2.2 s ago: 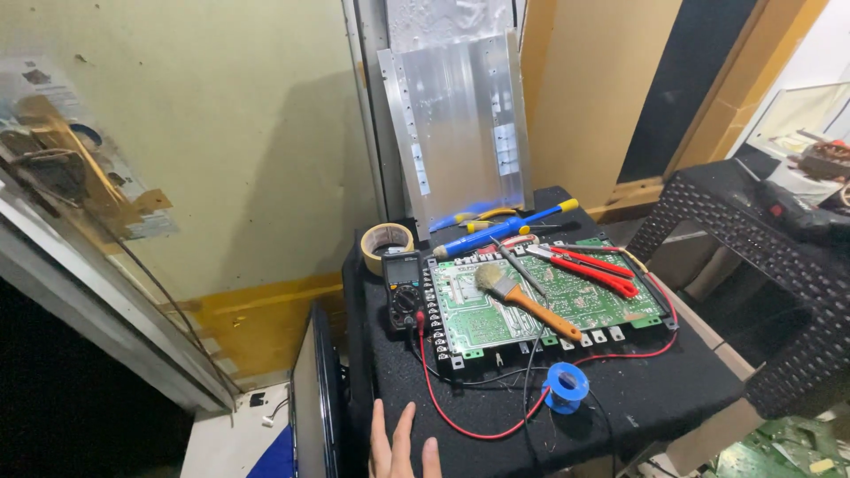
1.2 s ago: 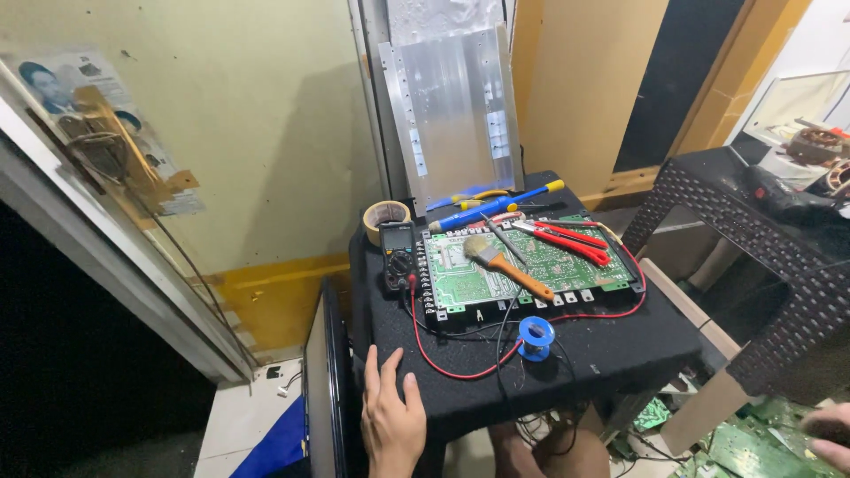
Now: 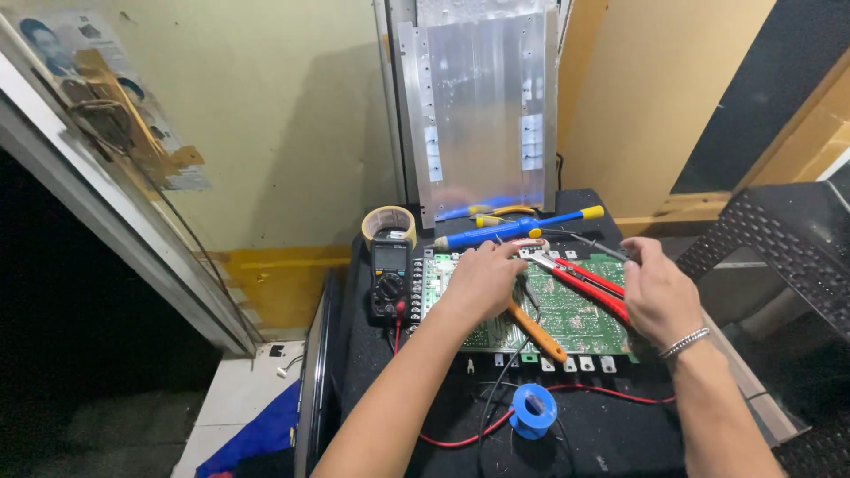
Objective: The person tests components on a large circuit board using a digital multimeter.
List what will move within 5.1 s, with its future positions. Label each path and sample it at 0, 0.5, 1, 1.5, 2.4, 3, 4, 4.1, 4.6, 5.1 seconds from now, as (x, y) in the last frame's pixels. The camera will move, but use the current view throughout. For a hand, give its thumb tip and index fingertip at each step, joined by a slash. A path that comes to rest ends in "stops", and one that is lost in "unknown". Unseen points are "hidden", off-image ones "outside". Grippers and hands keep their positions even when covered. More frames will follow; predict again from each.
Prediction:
red-lead multimeter probe: (612, 252) (615, 271) (658, 252) (679, 238) (689, 335) (659, 343) (645, 354) stops
black-lead multimeter probe: (522, 280) (519, 288) (518, 289) (510, 280) (493, 261) (550, 290) (566, 316) stops
red utility knife: (586, 283) (596, 273) (620, 278) stops
paintbrush with orange handle: (519, 316) (520, 318) (521, 324) (512, 336) (498, 370) (486, 315) stops
left hand: (502, 283)/(522, 263) (501, 282)/(526, 273) (502, 290)/(515, 282) (506, 301)/(516, 288) (509, 264)/(510, 252) (567, 295)/(561, 284) (580, 319)/(573, 313) stops
right hand: (628, 262)/(631, 248) (603, 279)/(626, 276) (653, 251)/(664, 254) (713, 247)/(679, 229) (675, 326)/(676, 315) (636, 334)/(639, 325) (625, 341)/(624, 332) stops

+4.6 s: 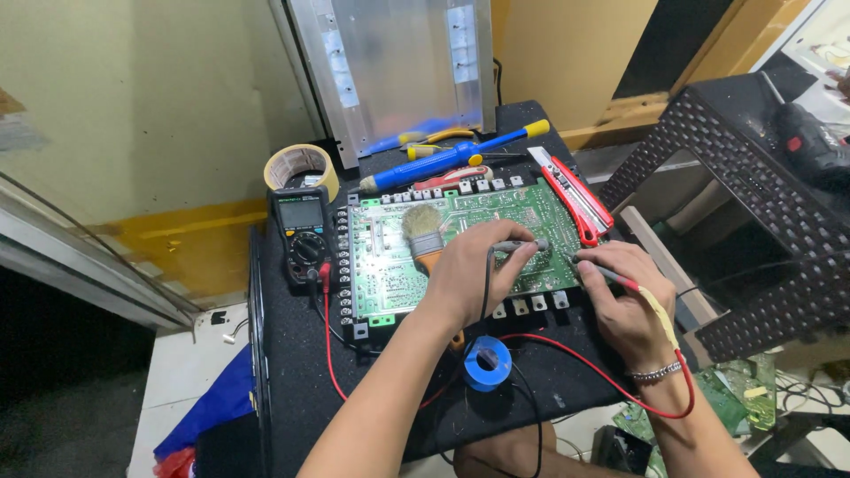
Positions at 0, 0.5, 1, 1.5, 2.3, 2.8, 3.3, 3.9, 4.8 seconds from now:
red-lead multimeter probe: (607, 274) (606, 270) (608, 270) (608, 272) (611, 269) (613, 270) (613, 269) (609, 268) (609, 248)
right hand: (585, 266)/(585, 255) (583, 264)/(584, 251) (585, 264)/(585, 251) (585, 264)/(584, 253) (587, 263)/(587, 252) (589, 264)/(588, 253) (590, 263)/(588, 253) (586, 262)/(584, 251) (591, 243)/(583, 243)

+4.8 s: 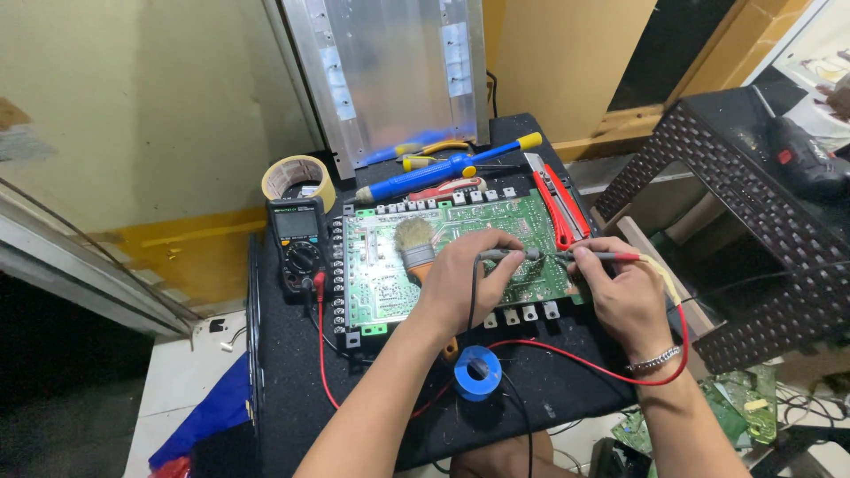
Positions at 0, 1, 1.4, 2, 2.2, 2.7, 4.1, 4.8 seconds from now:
red-lead multimeter probe: (598, 256) (599, 255) (597, 253) (597, 258) (594, 259) (588, 260) (585, 259) (590, 231)
right hand: (580, 251)/(572, 252) (581, 250)/(574, 248) (581, 250)/(575, 247) (576, 254)/(572, 250) (575, 255)/(572, 250) (567, 260)/(566, 248) (566, 257)/(566, 246) (573, 224)/(574, 233)

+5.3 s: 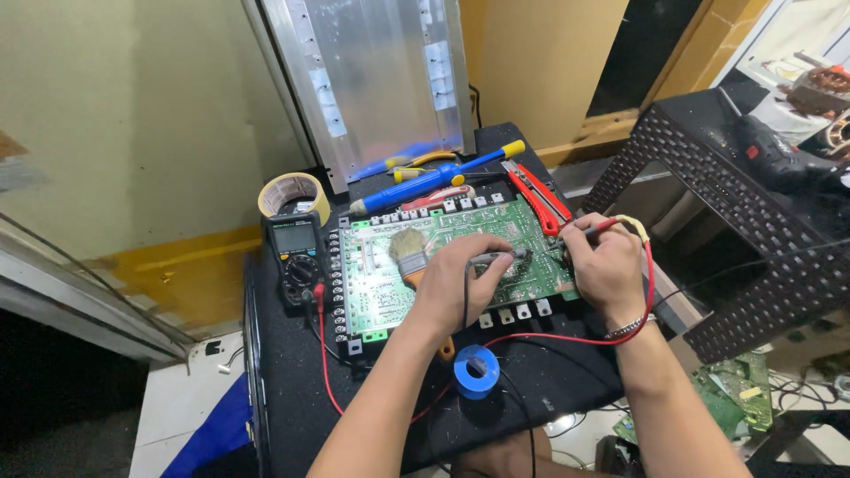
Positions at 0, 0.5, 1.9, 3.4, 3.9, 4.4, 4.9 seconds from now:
red-lead multimeter probe: (583, 232) (633, 256) (610, 280) (598, 288) (606, 284) stops
black-lead multimeter probe: (497, 258) (502, 267) stops
left hand: (508, 260)/(505, 248) (515, 270)/(514, 260) (517, 273)/(516, 261) stops
right hand: (570, 229)/(567, 236) (612, 244)/(600, 249) (592, 274)/(584, 277) (583, 276)/(582, 273) (588, 275)/(584, 275) (594, 274)/(586, 277) (595, 273)/(588, 274)

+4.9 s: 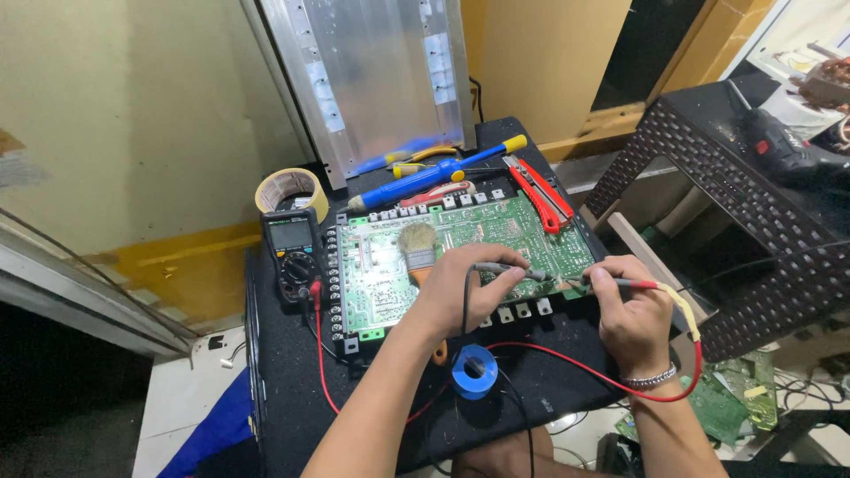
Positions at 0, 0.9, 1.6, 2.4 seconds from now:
red-lead multimeter probe: (618, 281) (632, 279) (649, 281) (628, 294)
right hand: (600, 271)/(593, 272) (612, 265)/(603, 269) (638, 260)/(628, 269) (614, 276)/(613, 279)

